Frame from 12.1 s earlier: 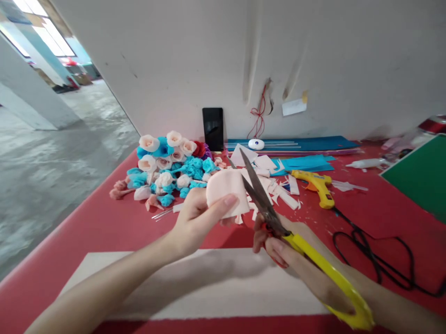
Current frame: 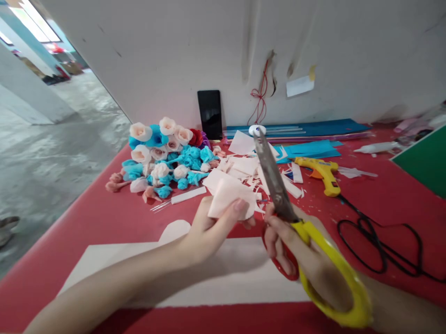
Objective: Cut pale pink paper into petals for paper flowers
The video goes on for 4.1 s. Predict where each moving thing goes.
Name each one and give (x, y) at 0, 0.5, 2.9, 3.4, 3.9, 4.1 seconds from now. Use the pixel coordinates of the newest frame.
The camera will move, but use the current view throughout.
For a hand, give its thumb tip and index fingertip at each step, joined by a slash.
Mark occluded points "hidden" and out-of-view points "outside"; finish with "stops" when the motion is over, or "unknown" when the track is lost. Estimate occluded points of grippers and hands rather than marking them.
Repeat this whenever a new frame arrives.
yellow and red handled scissors: (289, 218) (282, 193) hidden hidden (279, 232) (279, 232)
folded pale pink paper piece: (232, 199) (256, 232) (209, 171) (220, 180) (223, 183) (223, 183)
left hand: (242, 200)/(249, 226) (246, 215)/(242, 217) (224, 177)/(226, 202) (234, 186)/(232, 219) (237, 190)/(235, 225) (238, 188)/(236, 223)
right hand: (268, 217)/(265, 238) (260, 219)/(265, 206) unknown

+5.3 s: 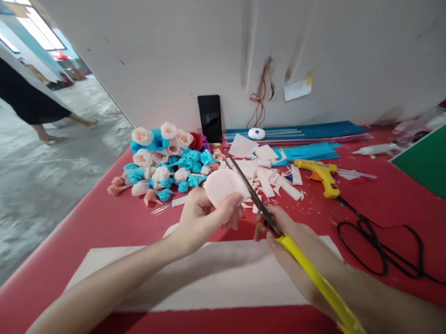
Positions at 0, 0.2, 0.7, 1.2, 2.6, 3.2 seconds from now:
yellow and red handled scissors: (276, 232) (276, 232) (279, 219) (277, 229) (276, 199) (273, 203)
folded pale pink paper piece: (225, 187) (225, 187) (226, 189) (218, 182) (253, 242) (254, 242)
left hand: (239, 195)/(234, 230) (239, 196)/(234, 230) (240, 197)/(234, 229) (234, 190)/(231, 221) (244, 227)/(244, 222) (245, 225)/(245, 221)
right hand: (270, 228)/(259, 227) (269, 237)/(259, 229) (264, 222)/(261, 220) (271, 228)/(260, 226) (257, 224)/(268, 224) (259, 232)/(265, 221)

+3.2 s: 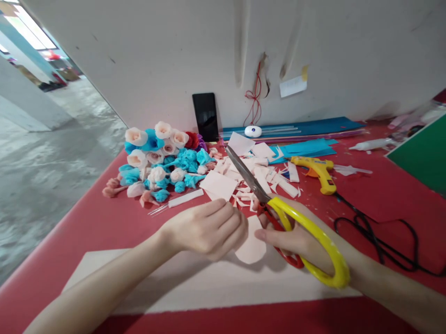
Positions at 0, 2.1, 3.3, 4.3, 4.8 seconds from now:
yellow and red handled scissors: (268, 201) (294, 214) hidden (273, 232) (273, 220)
folded pale pink paper piece: (250, 241) (245, 230) (208, 191) (216, 194) (219, 194)
left hand: (241, 224)/(241, 220) (257, 223)/(251, 253) (215, 191)/(214, 222) (227, 192)/(219, 227) (228, 193)/(221, 226)
right hand: (254, 231)/(260, 219) (262, 230)/(269, 208) unknown

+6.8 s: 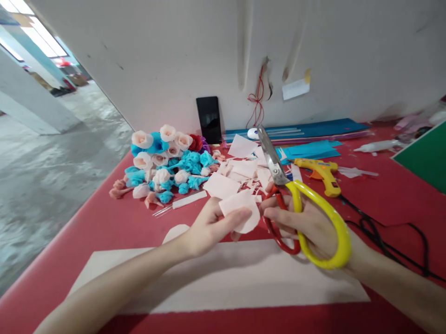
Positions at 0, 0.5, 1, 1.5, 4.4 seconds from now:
yellow and red handled scissors: (284, 184) (284, 186) (274, 196) (286, 200) (302, 200)
folded pale pink paper piece: (240, 211) (257, 228) (257, 243) (259, 225) (175, 241)
square pale pink paper piece: (221, 186) (221, 186) (221, 186) (221, 186) (237, 205)
left hand: (250, 209)/(241, 234) (239, 212)/(256, 202) (251, 232)/(256, 232) (253, 233)/(252, 235) (223, 198)/(224, 207)
right hand: (263, 207)/(267, 209) (268, 227)/(273, 211) (263, 233)/(270, 233) (263, 225)/(268, 197) (282, 214)/(283, 248)

